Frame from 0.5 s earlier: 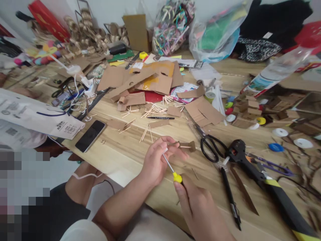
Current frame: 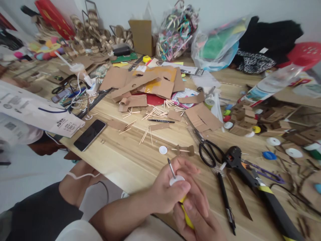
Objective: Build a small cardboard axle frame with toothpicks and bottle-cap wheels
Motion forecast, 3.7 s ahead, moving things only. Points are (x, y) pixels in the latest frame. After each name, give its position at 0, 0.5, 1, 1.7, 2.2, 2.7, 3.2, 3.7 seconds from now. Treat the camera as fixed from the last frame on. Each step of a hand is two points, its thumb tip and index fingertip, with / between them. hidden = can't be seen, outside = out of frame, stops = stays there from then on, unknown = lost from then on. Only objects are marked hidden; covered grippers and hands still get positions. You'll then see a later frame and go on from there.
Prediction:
yellow and black screwdriver: (184, 203) (166, 198) (178, 193) (179, 198) (186, 200) (192, 189) (185, 185) (188, 187)
small white bottle cap: (177, 181) (148, 173) (154, 137) (162, 135) (165, 136) stops
small white bottle cap: (163, 150) (163, 150) (163, 150) (163, 150) (163, 148) (175, 159) (170, 151) (181, 155)
left hand: (187, 178)/(191, 173) (161, 168)/(162, 166) (155, 139)/(155, 138) (156, 136)/(163, 133) (162, 153)/(164, 148) (181, 169)/(178, 155) (168, 141)/(171, 157) (182, 142)/(177, 160)
right hand: (182, 196)/(166, 192) (163, 199)/(156, 202) (175, 198)/(172, 207) (179, 198)/(176, 210) (187, 200)/(183, 212) (189, 191)/(190, 204) (184, 186)/(183, 200) (189, 188)/(183, 199)

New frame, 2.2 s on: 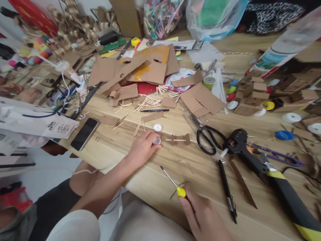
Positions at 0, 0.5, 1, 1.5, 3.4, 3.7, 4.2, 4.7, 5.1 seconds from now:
yellow and black screwdriver: (181, 192) (186, 182) (177, 179) (180, 181) hidden (161, 181) (160, 181) (161, 180) (158, 182)
small white bottle cap: (156, 141) (162, 153) (152, 148) (162, 150) hidden hidden hidden hidden hidden
left hand: (157, 145)/(159, 140) (169, 163)/(168, 148) (150, 135)/(159, 152) (166, 135)/(165, 155) (150, 142)/(150, 159) stops
right hand: (181, 193)/(179, 204) (182, 185)/(186, 196) (173, 182)/(175, 195) (179, 183)/(175, 193) unknown

